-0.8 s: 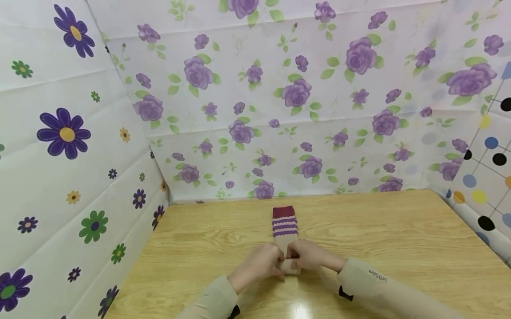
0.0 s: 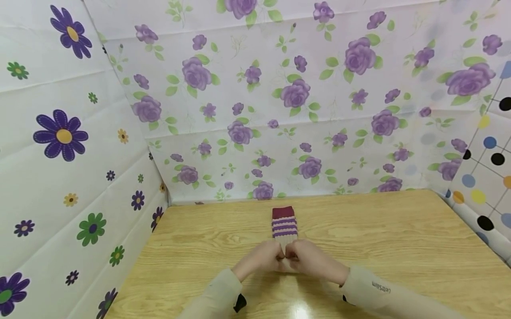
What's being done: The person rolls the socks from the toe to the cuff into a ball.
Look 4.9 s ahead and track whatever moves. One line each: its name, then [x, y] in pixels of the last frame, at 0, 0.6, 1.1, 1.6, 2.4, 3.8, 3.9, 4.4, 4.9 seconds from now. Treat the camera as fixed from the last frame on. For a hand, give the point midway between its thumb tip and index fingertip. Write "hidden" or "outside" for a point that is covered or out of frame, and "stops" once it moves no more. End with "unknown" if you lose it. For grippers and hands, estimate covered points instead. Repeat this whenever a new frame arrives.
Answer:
left hand: [277, 262] [278, 262] [282, 256] [282, 259] [278, 255] [288, 261] [287, 261] [287, 258] [284, 250]

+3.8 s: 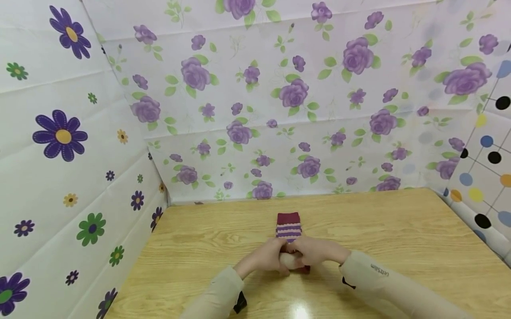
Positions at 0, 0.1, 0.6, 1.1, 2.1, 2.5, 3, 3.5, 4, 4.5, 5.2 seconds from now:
left hand: [287, 260] [287, 260] [286, 257] [283, 249] [286, 245] [286, 247] [285, 246] [284, 242] [283, 241] stops
right hand: [287, 257] [288, 256] [290, 251] [291, 252] [289, 248] [289, 246] [294, 246] [290, 236] [291, 234] [291, 235] [293, 238]

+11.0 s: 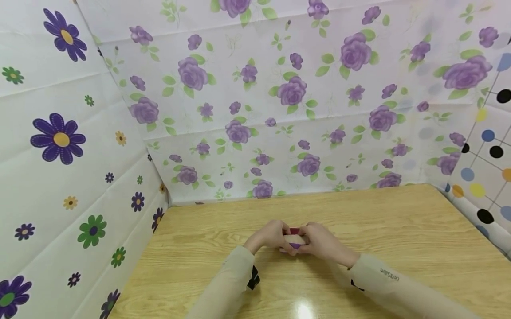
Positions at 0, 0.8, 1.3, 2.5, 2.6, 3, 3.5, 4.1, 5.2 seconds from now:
beige socks with purple stripes and maroon cuffs: [295, 239] [297, 241] [300, 240] [292, 232] [293, 231] [295, 224] [299, 229] [299, 232] [297, 214]
left hand: [289, 245] [291, 237] [289, 239] [288, 231] [289, 229] [289, 225] [289, 227] [292, 234] [289, 208]
right hand: [295, 242] [298, 239] [296, 237] [291, 232] [292, 230] [291, 226] [292, 223] [293, 230] [293, 217]

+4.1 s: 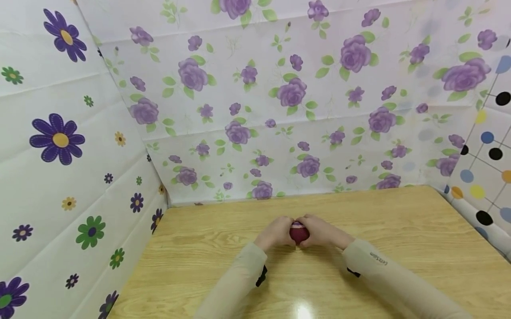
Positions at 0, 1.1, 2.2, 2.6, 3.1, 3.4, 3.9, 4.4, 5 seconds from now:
beige socks with purple stripes and maroon cuffs: [299, 233] [297, 215] [294, 217] [296, 220] [299, 220] [298, 221] [296, 219] [297, 229] [301, 231]
left hand: [292, 235] [289, 209] [291, 211] [293, 213] [294, 212] [295, 214] [288, 211] [294, 224] [296, 230]
right hand: [293, 231] [293, 218] [292, 207] [294, 209] [297, 210] [296, 212] [298, 204] [298, 204] [296, 216]

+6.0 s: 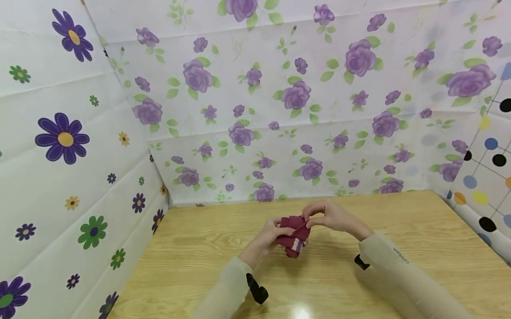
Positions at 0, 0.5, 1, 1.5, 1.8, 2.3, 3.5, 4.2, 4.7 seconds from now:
beige socks with purple stripes and maroon cuffs: [295, 235] [289, 227] [281, 214] [283, 210] [283, 211] [288, 212] [291, 215] [290, 215] [300, 222]
left hand: [291, 225] [284, 218] [274, 204] [275, 204] [275, 202] [283, 207] [288, 209] [291, 209] [293, 214]
right hand: [301, 221] [299, 217] [283, 233] [287, 213] [290, 215] [295, 214] [298, 210] [292, 212] [293, 208]

